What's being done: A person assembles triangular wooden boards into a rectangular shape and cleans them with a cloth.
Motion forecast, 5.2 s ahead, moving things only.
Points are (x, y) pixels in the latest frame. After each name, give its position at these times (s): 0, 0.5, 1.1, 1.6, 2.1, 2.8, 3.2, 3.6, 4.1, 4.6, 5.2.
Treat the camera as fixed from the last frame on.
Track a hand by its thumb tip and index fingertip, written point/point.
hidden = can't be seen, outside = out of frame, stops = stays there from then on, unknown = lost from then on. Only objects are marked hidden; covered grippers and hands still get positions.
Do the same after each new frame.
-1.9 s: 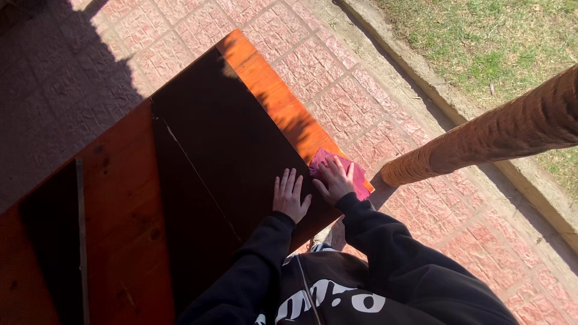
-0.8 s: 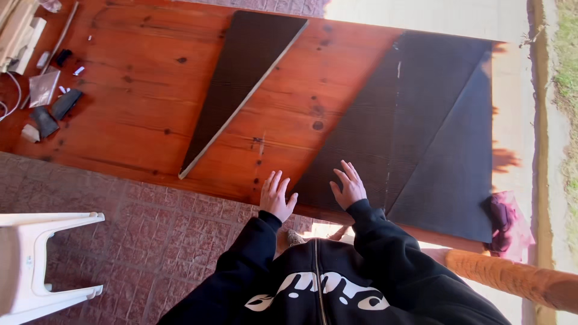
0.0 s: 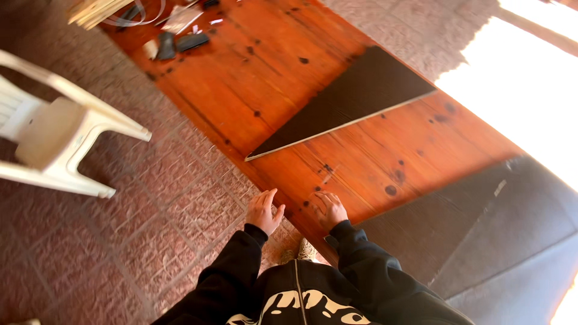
dark triangular wooden board: (354, 99) (354, 99) (354, 99) (354, 99) (354, 99) (355, 99) (356, 102) (357, 105) (356, 102) (378, 112) (404, 154)
left hand: (283, 207)/(276, 191) (249, 189)/(242, 190) (228, 163)/(224, 163) (260, 149)/(259, 141) (277, 148)/(273, 134) (274, 143)/(271, 129) (295, 116)/(291, 122) (299, 120)/(293, 125) (305, 109)/(299, 112) (310, 119)/(310, 117) (357, 160)/(351, 156)
right hand: (312, 205)/(314, 194) (285, 184)/(293, 184) (268, 175)/(273, 176) (287, 159)/(293, 153) (297, 162)/(305, 154) (305, 128)/(308, 135) (296, 127)/(301, 129) (321, 118)/(323, 125) (329, 104)/(341, 103) (341, 113)/(359, 113) (386, 166)/(399, 165)

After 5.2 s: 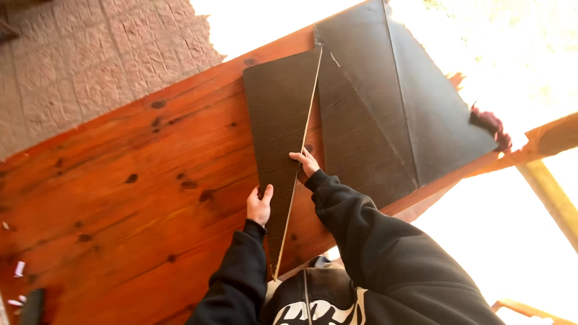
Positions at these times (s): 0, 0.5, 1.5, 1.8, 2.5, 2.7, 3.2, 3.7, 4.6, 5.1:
dark triangular wooden board: (280, 126) (285, 112) (290, 106) (295, 102) (297, 103) (297, 104) (295, 105) (296, 105) (296, 104) (300, 109)
left hand: (274, 183)/(265, 183) (282, 160)/(277, 160) (297, 165)/(286, 166) (314, 160)/(299, 164) (320, 166)/(299, 168) (319, 170)/(298, 169) (318, 179)/(297, 172) (316, 178)/(297, 172) (326, 179)/(296, 174) (323, 207)/(313, 203)
right hand: (288, 154)/(291, 140) (294, 133)/(296, 119) (326, 139)/(326, 123) (315, 144)/(316, 127) (321, 151)/(318, 134) (322, 152)/(319, 136) (322, 155)/(320, 139) (321, 157)/(319, 140) (320, 159)/(318, 142) (342, 180)/(342, 178)

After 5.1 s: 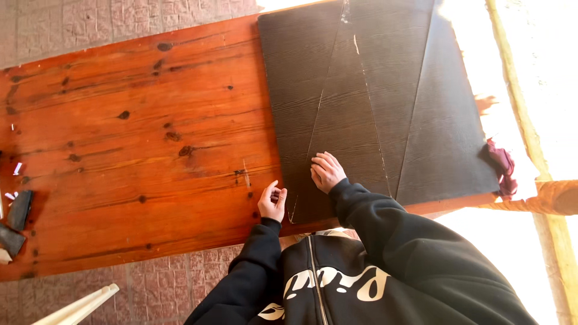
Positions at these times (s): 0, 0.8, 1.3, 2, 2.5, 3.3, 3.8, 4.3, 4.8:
pink cloth: (501, 168) (501, 168) (501, 168) (501, 168) (504, 156) (492, 142) (495, 154) (481, 165) (475, 165)
left hand: (285, 188)/(277, 181) (291, 193)/(288, 189) (378, 200)/(372, 188) (468, 172)/(467, 169) (505, 146)/(500, 132) (491, 166)/(475, 150) (464, 194)/(454, 176) (472, 195)/(463, 176) (463, 202)/(451, 174)
right hand: (310, 168)/(311, 166) (346, 199)/(347, 196) (425, 204)/(427, 198) (491, 202)/(489, 194) (508, 172)/(522, 154) (501, 154)/(505, 134) (506, 161)/(512, 147) (483, 176)/(485, 160) (484, 180)/(478, 165)

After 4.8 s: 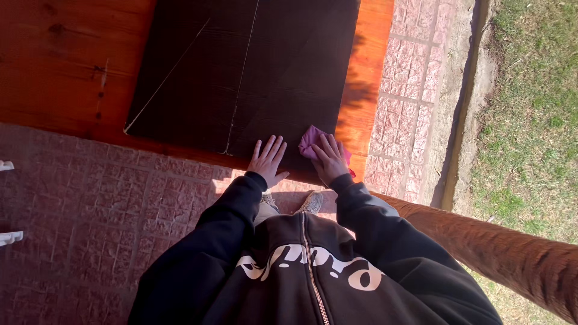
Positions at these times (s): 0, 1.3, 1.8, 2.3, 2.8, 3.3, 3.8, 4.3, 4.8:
pink cloth: (321, 149) (308, 151) (316, 142) (318, 152) (310, 151) (314, 143) (304, 156) (299, 146) (307, 143)
left hand: (288, 174)/(286, 144) (284, 170)/(269, 136) (268, 153)/(249, 126) stops
right hand: (311, 160)/(311, 144) (290, 160)/(291, 143) (299, 150)/(302, 132) (303, 163)/(306, 145) (292, 163)/(292, 145) (297, 155)/(299, 136) (290, 171)/(286, 151) (284, 162)/(279, 143) (292, 156)/(287, 138)

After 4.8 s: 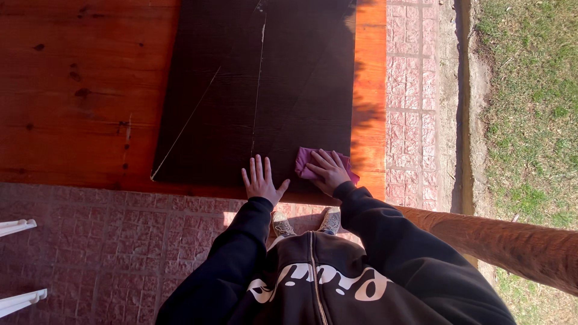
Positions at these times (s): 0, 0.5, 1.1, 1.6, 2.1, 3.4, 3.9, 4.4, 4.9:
pink cloth: (323, 166) (315, 177) (335, 172) (310, 173) (299, 174) (283, 169) (286, 175) (281, 182) (273, 176)
left hand: (289, 181)/(268, 158) (289, 184)/(268, 160) (288, 182)/(267, 159) (290, 183)/(267, 159) (282, 185)/(268, 160) (270, 193)/(260, 166) (268, 194)/(258, 164) (257, 196)/(258, 166) (262, 194)/(250, 161)
right hand: (312, 181)/(305, 164) (301, 193)/(296, 176) (321, 186)/(317, 168) (297, 189)/(291, 171) (285, 186)/(281, 170) (268, 183)/(263, 166) (277, 188)/(268, 174) (269, 196)/(259, 184) (262, 191)/(250, 179)

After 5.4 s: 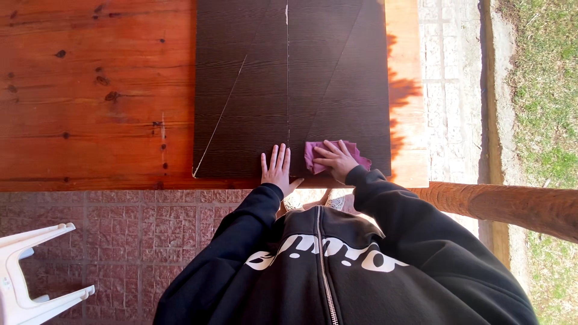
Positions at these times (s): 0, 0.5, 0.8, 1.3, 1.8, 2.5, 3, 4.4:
pink cloth: (333, 158) (325, 154) (339, 139) (340, 147) (354, 139) (354, 139) (355, 145) (375, 132)
left hand: (302, 180)/(289, 149) (302, 179)/(288, 148) (305, 177)/(288, 148) (322, 174)/(309, 146) (322, 172)/(308, 145) (321, 174)/(308, 146) (324, 161)/(307, 134) (327, 157)/(311, 128)
right hand: (329, 169)/(313, 161) (314, 170)/(303, 156) (326, 153)/(318, 138) (326, 161)/(318, 146) (340, 153)/(333, 137) (339, 154)/(332, 137) (342, 160)/(334, 144) (356, 145)/(354, 127)

